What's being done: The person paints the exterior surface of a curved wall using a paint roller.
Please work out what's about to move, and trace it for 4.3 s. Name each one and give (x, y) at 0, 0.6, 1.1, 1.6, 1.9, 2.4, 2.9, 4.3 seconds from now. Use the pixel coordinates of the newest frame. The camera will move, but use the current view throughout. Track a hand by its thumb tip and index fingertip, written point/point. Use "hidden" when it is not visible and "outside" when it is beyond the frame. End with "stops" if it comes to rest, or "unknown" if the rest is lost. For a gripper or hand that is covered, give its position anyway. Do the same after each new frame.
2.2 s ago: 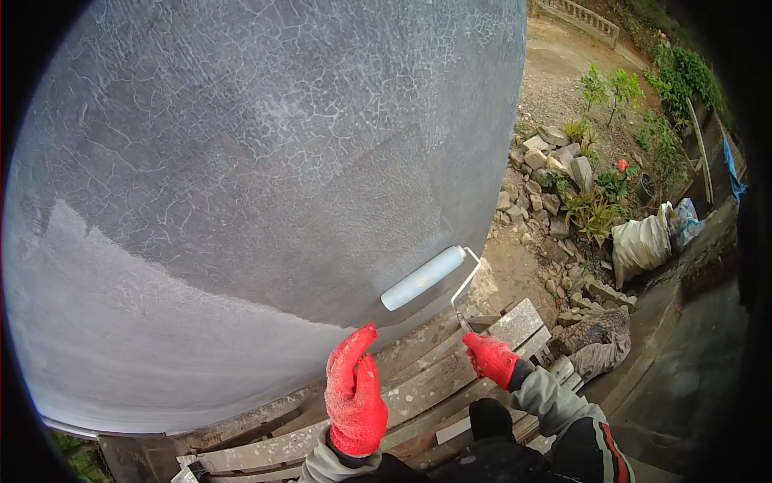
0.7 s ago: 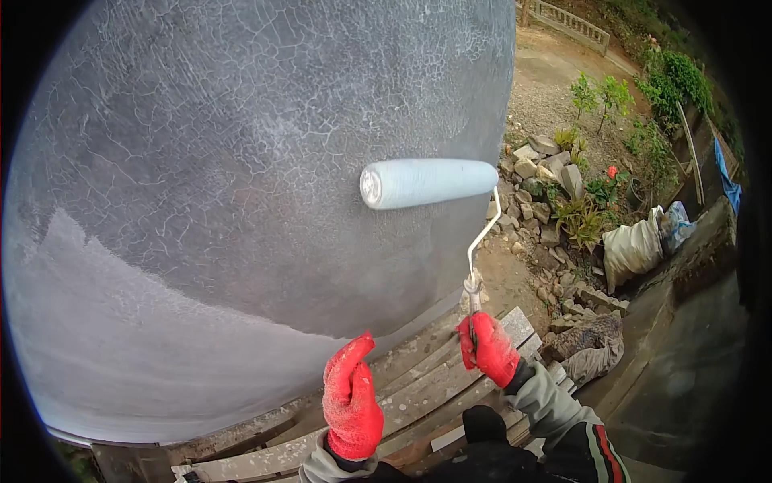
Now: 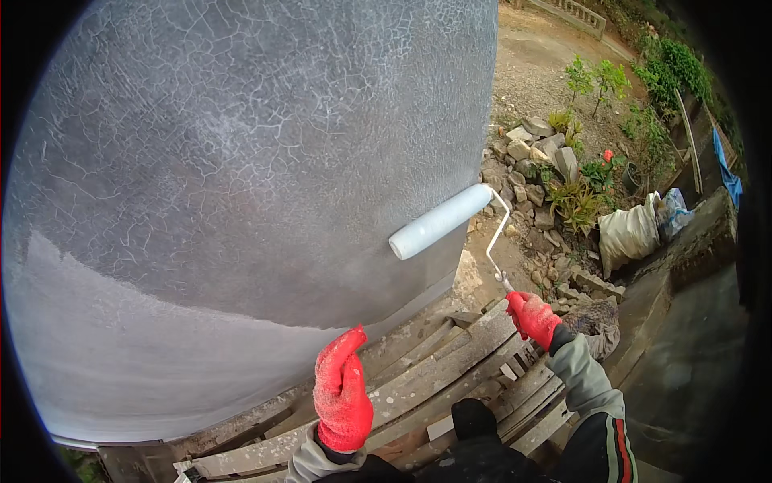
light blue paint roller: (443, 221) (443, 232) (450, 252) (449, 253) (443, 209) (440, 259) (413, 257) (381, 282)
left hand: (349, 362)/(354, 337) (346, 356)/(353, 334) (351, 354)/(357, 332) (358, 348)/(364, 330) (355, 350)/(359, 328) (363, 348)/(367, 328) (342, 356)/(347, 336) (310, 365)/(314, 345)
right hand: (510, 292)/(510, 310) (522, 287)/(526, 309) (500, 271)/(508, 289) (497, 276)/(506, 291) (547, 287)/(547, 300) (486, 293)/(492, 303) (515, 317)/(514, 324) (452, 343)/(450, 343)

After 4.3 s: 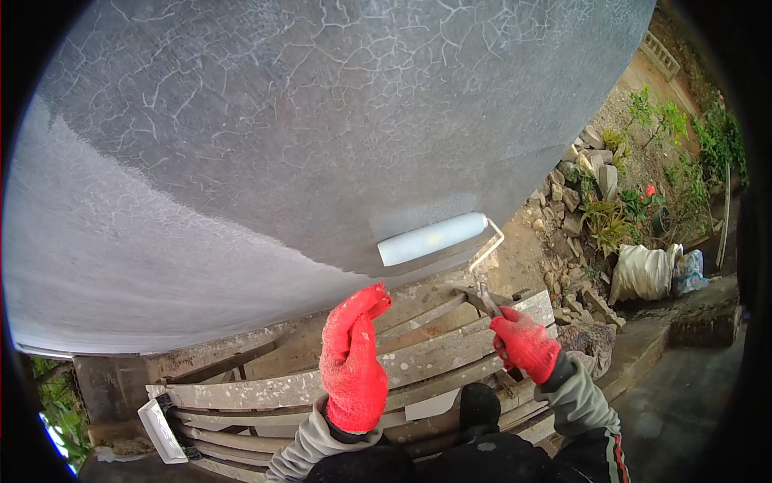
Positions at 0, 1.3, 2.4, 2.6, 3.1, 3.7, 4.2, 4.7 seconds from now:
light blue paint roller: (434, 238) (401, 269) (381, 268) (382, 268) (409, 274) (435, 247) (482, 245) (460, 247)
left hand: (361, 320)/(371, 296) (300, 341)/(305, 312) (235, 350)/(241, 325) (227, 346)/(234, 320) (216, 344)/(218, 320) (445, 274)/(448, 256) (482, 295)/(489, 282) (417, 308)/(429, 299)
right hand: (493, 323)/(487, 322) (410, 316)/(412, 318) (416, 309)/(421, 318) (416, 306)/(420, 316) (402, 302)/(405, 301) (454, 315)/(449, 321) (519, 334)/(512, 343) (467, 292)/(467, 285)

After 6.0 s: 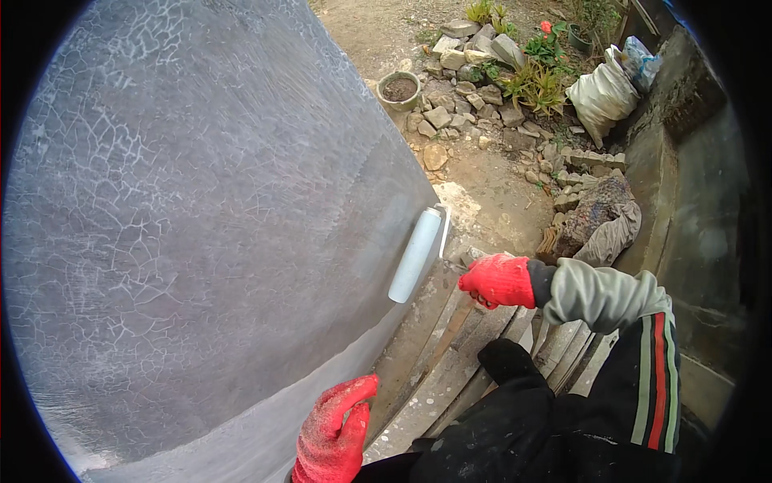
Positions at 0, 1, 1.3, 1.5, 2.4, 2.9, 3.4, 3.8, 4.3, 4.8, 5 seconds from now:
light blue paint roller: (416, 255) (447, 220) (438, 216) (442, 217) (444, 224) (444, 224) (439, 209) (364, 151) hidden hidden hidden
left hand: (362, 404)/(369, 384) (384, 371)/(387, 355) (385, 350)/(390, 335) (381, 334)/(387, 326) (370, 344)/(373, 340) (387, 304)/(394, 304) (423, 285)/(436, 284) (480, 312)/(503, 304) unknown
right hand: (479, 302)/(471, 294) (467, 247)/(461, 243) (481, 254)/(474, 250) (474, 255)/(469, 250) (461, 256)/(458, 254) (465, 254)/(456, 250) (484, 243)/(485, 244) (570, 226)/(540, 220) unknown

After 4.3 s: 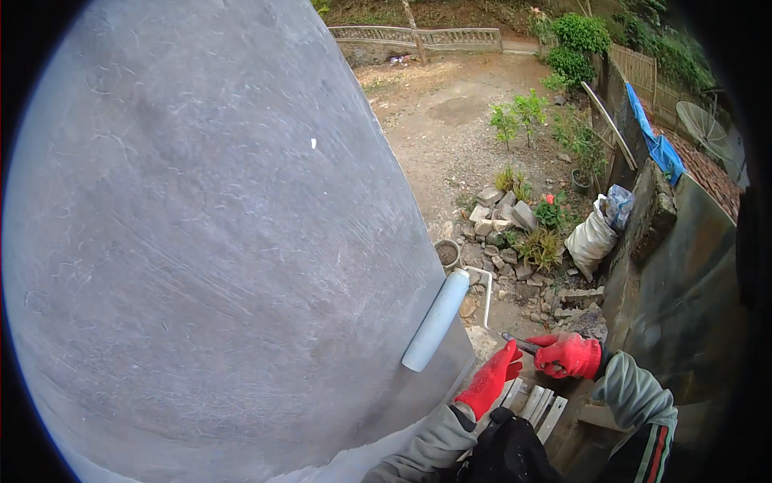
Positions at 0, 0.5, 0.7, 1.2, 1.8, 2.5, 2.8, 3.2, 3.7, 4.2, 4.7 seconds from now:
light blue paint roller: (437, 320) (411, 298) (420, 312) (407, 276) (405, 278) (392, 240) (359, 186) (427, 331) (401, 297) (443, 345) (438, 329)
left hand: (510, 348)/(518, 347) (504, 321)/(522, 319) (511, 337)/(529, 338) (513, 298)/(528, 299) (502, 293)/(515, 292) (494, 281)/(498, 269) (493, 261)/(475, 230) (498, 355)/(489, 343) (484, 327)/(471, 309) (490, 361)/(486, 352) (492, 357)/(482, 345)
right hand: (543, 361)/(526, 349) (556, 373)/(534, 360) (550, 392)/(536, 367) (552, 352)/(539, 326) (527, 344)/(522, 337) (517, 333)/(511, 334) (506, 294)/(502, 288) (505, 375)/(509, 371) (491, 346)/(492, 339) (496, 372)/(498, 369) (494, 357)/(495, 352)

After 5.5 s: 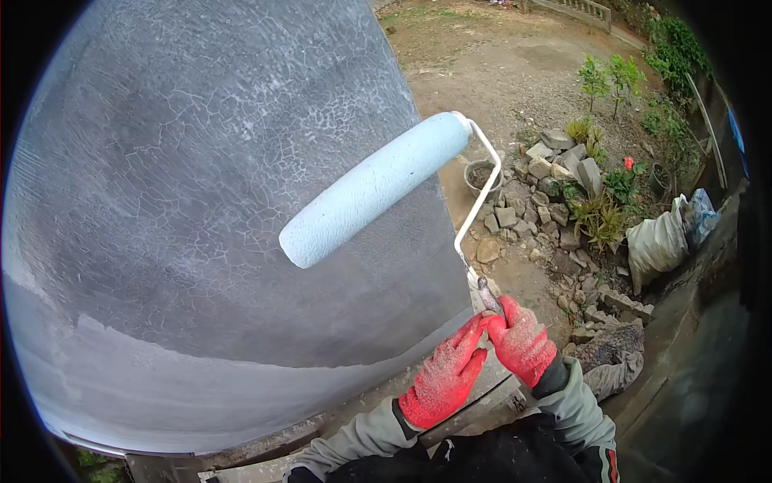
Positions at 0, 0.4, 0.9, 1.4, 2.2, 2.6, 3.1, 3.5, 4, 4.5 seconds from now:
light blue paint roller: (376, 188) (446, 274) (416, 234) (448, 282) (423, 234) (403, 186) (391, 166) (428, 249) (416, 229) (439, 269)
left hand: (482, 352)/(481, 319) (458, 372)/(461, 347) (464, 372)/(469, 349) (444, 382)/(453, 358) (445, 368)/(453, 346) (483, 347)/(494, 320) (470, 338)/(479, 318) (458, 370)/(469, 355) (459, 370)/(472, 353) (447, 380)/(463, 363)
right hand: (488, 324)/(491, 321) (505, 343)/(512, 345) (506, 339)/(510, 340) (502, 343)/(509, 348) (508, 336)/(511, 338) (502, 319)/(503, 318) (494, 301)/(494, 300) (498, 339)/(505, 336) (501, 326)/(509, 324) (506, 345)/(513, 349)

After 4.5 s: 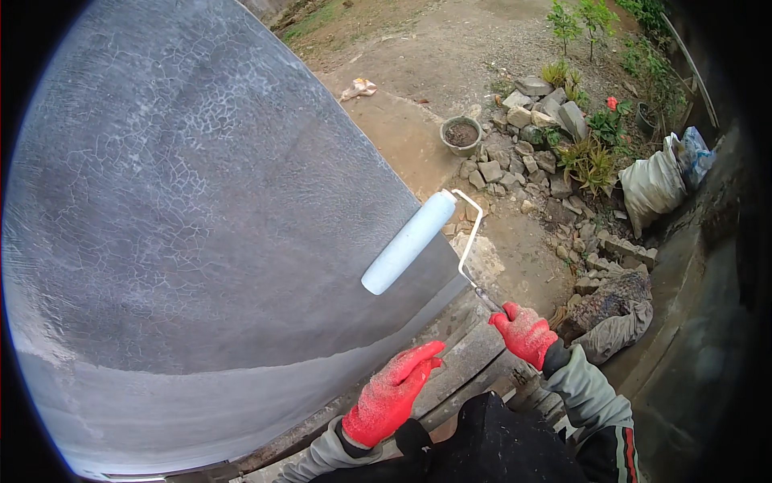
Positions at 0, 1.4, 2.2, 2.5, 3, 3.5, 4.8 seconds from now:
light blue paint roller: (410, 243) (458, 275) (460, 275) (463, 286) (464, 281) (460, 276) (307, 95)
left hand: (423, 369)/(439, 349) (330, 404)/(338, 398) (337, 385)/(346, 383) (330, 381)/(340, 382) (324, 386)/(335, 388) (323, 386)/(333, 387) (460, 312)/(497, 306)
right hand: (494, 318)/(505, 320) (470, 302)/(477, 306) (470, 306)/(475, 308) (475, 306)/(477, 309) (471, 303)/(472, 305) (473, 298)/(473, 302) (629, 248)/(583, 256)

